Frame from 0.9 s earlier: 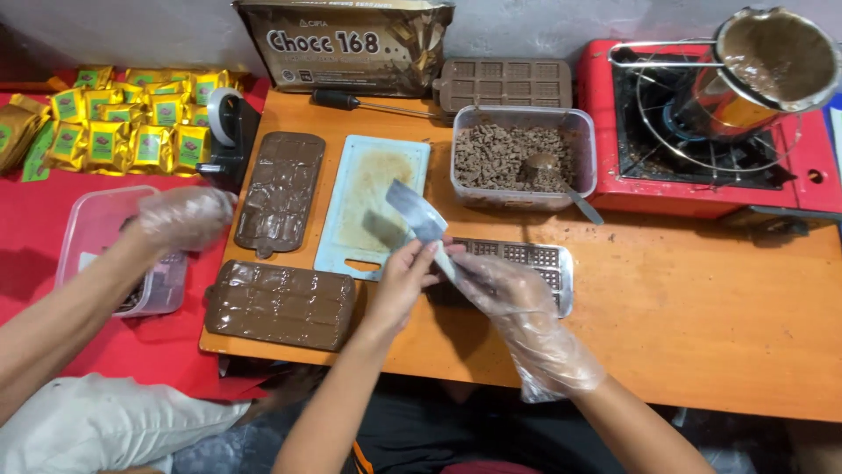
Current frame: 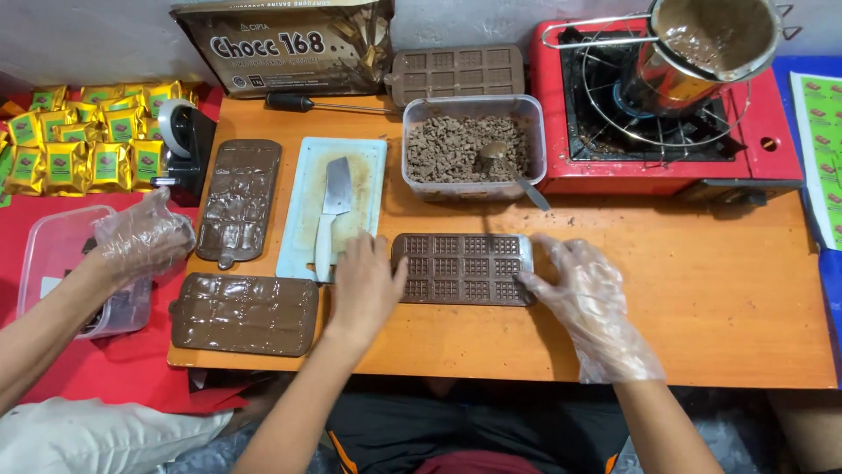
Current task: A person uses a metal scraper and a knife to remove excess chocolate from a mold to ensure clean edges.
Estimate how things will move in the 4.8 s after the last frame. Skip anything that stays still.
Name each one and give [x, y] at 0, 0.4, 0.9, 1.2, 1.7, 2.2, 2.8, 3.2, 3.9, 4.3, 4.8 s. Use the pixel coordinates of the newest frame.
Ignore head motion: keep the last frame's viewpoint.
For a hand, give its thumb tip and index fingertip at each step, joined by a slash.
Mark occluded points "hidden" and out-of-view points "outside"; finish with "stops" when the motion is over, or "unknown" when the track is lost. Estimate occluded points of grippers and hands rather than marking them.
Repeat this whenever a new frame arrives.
brown waffle-pattern silicone mold: [462, 269] [465, 269] [425, 255] [422, 268] [442, 271] [496, 273] [461, 268] [480, 269] [492, 266] stops
left hand: [401, 257]/[383, 245] [432, 257]/[428, 260] [425, 249]/[439, 222] [420, 242]/[400, 220] [453, 253]/[443, 222] [447, 279]/[467, 243] [411, 267]/[421, 238] [420, 263]/[412, 238] [446, 282]/[448, 245] stops
right hand: [528, 273]/[542, 243] [512, 258]/[519, 222] [484, 290]/[481, 239] [428, 310]/[436, 240] [461, 316]/[471, 244] [471, 303]/[469, 236] [538, 255]/[533, 250] [554, 247]/[556, 229] [524, 275]/[546, 236] [496, 285]/[502, 250] [493, 296]/[486, 271]

